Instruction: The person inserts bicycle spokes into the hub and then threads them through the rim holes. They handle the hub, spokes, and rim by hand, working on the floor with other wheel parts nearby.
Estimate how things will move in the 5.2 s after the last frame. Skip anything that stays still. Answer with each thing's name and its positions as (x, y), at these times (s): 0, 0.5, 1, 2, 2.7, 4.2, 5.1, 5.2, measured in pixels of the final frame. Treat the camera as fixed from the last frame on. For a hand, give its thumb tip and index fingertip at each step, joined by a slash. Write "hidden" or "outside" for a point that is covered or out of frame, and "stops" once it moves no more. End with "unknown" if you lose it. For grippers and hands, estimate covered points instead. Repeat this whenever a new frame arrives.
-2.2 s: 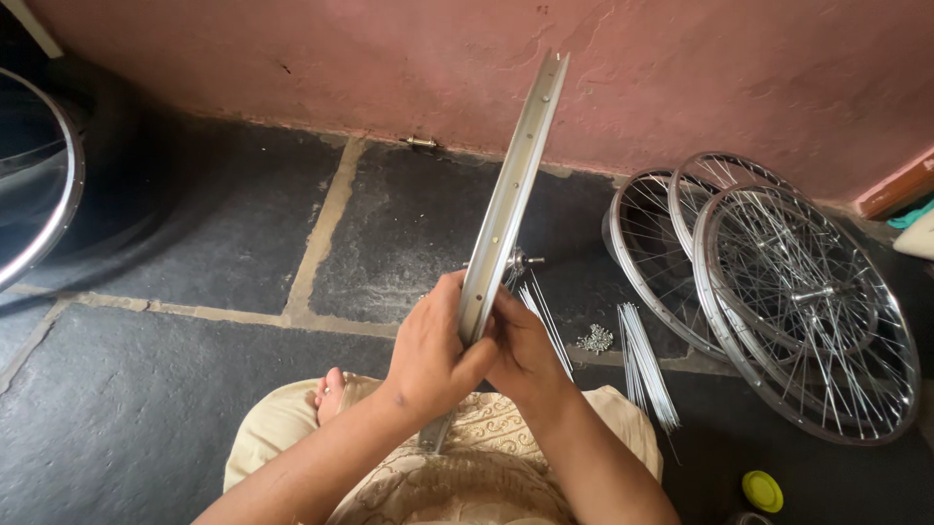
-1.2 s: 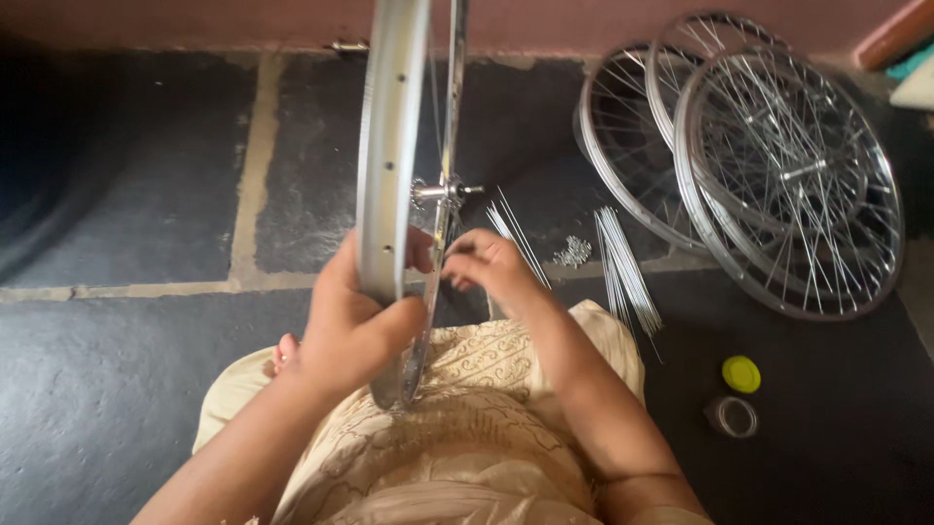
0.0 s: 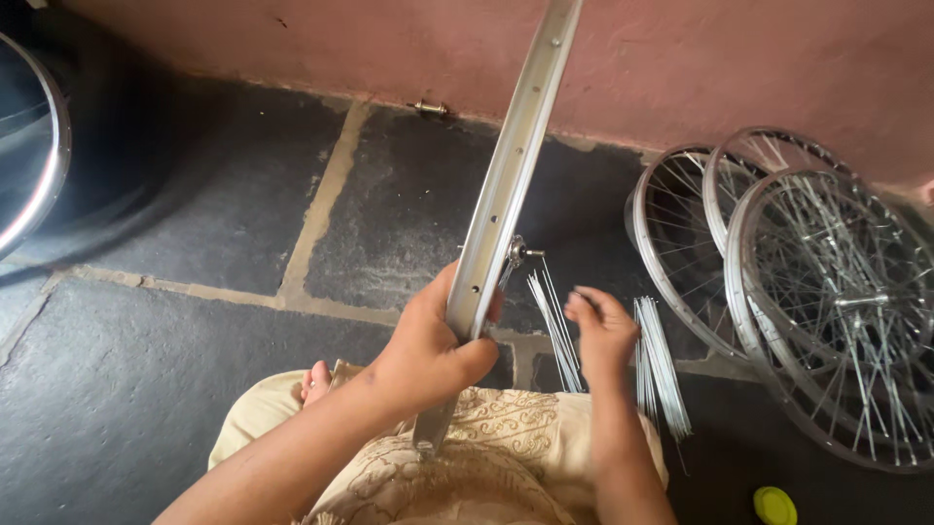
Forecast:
silver bicycle rim: (496, 211) (499, 238) (497, 242) (502, 238) (510, 237) (508, 240) (501, 240) (494, 234)
steel wheel hub with axle: (511, 251) (476, 268) (473, 269) (473, 271) (478, 269) (477, 270) (487, 270) (491, 273)
small metal spoke nipple: (574, 293) (452, 328) (445, 341) (461, 353) (465, 358) (457, 360) (448, 365) (463, 346)
left hand: (484, 344)/(493, 298) (494, 366)/(497, 306) (499, 364)/(494, 326) (501, 369)/(498, 317) (504, 371)/(500, 330) (499, 372)/(499, 333) (485, 380)/(490, 327) (469, 386)/(479, 335)
right hand: (577, 299)/(581, 287) (467, 342)/(462, 332) (455, 352)/(450, 342) (456, 370)/(475, 357) (459, 357)/(497, 351) (463, 360)/(492, 348) (454, 371)/(492, 360) (499, 367)/(544, 357)

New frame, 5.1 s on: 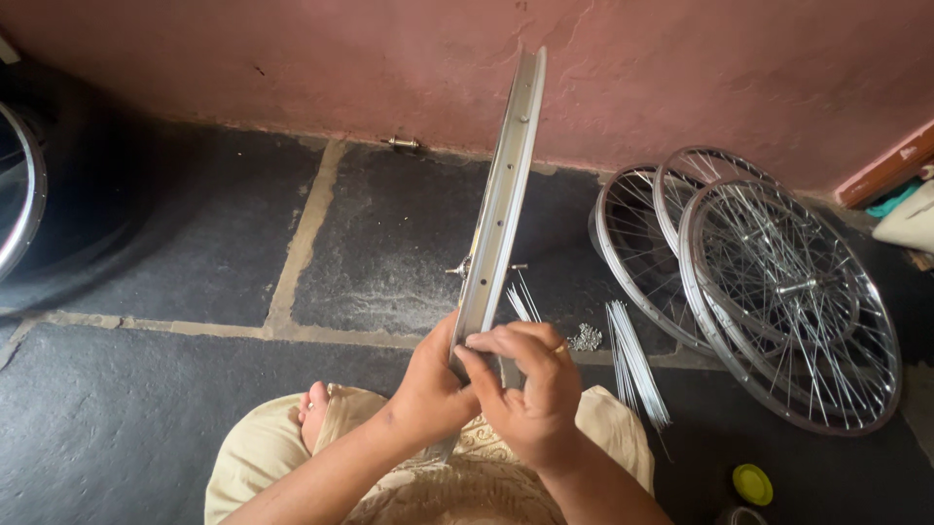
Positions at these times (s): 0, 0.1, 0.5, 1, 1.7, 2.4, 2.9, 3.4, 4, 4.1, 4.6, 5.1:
silver bicycle rim: (492, 241) (485, 237) (480, 240) (494, 240) (490, 212) (473, 248) (475, 249) (477, 246) (492, 246) (493, 247) (468, 228) (474, 227)
steel wheel hub with axle: (482, 268) (485, 271) (495, 271) (502, 269) (501, 229) (493, 266) (493, 266) (486, 269) (467, 266) (462, 262) (477, 241) (486, 235)
thin steel spoke: hidden hidden (483, 299) (501, 287) (481, 328) (488, 292) hidden hidden hidden hidden hidden hidden
left hand: (488, 368)/(489, 318) (473, 376)/(479, 328) (459, 382)/(472, 337) (470, 388)/(483, 342) (455, 340)/(453, 314) (494, 330)/(462, 318) (504, 353)/(466, 338) (500, 365)/(468, 346) (472, 404)/(486, 338) (473, 401)/(488, 350) (457, 362)/(468, 321) (465, 361)/(476, 317)
right hand: (462, 353)/(499, 331) (501, 348)/(542, 329) (494, 310)/(502, 297) (497, 285)/(504, 291) (481, 328)/(476, 317) (497, 297)/(490, 304) (489, 297)/(473, 301) (481, 305)/(468, 311) (481, 322)/(467, 329) (479, 324)/(465, 331) (573, 347)/(594, 339) (576, 341)/(589, 335)

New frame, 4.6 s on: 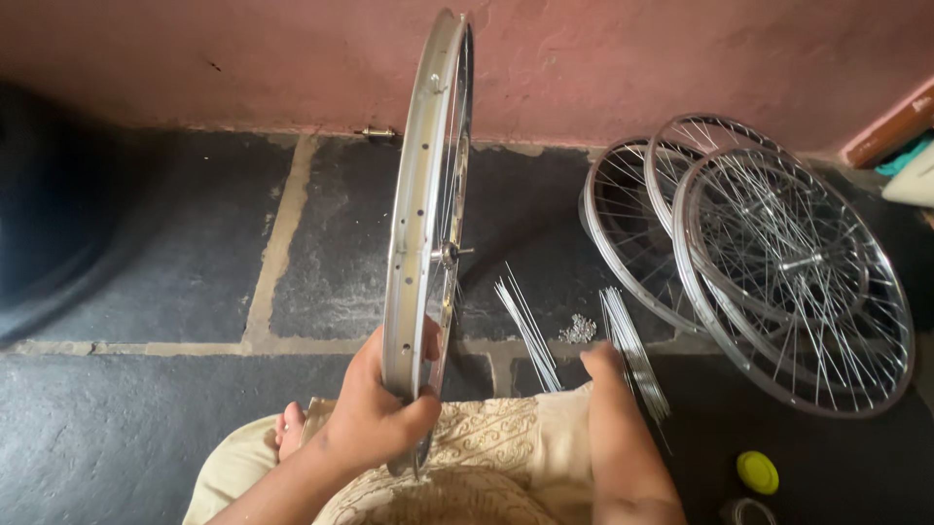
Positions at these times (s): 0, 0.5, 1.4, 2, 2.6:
silver bicycle rim: (426, 241) (435, 238) (449, 229) (449, 245) (448, 251)
steel wheel hub with axle: (438, 255) (450, 245) (427, 258) (410, 272) (407, 271)
small metal spoke nipple: hidden hidden (524, 307) (421, 367) (421, 379)
left hand: (423, 392)/(432, 346) (433, 389)/(442, 339) (454, 377)/(450, 341) (455, 395)/(455, 334) (464, 390)/(452, 339)
right hand: (567, 341)/(589, 330) (570, 334)/(584, 326) (530, 314)/(529, 305) (429, 370)/(421, 362) (419, 394)/(432, 360)

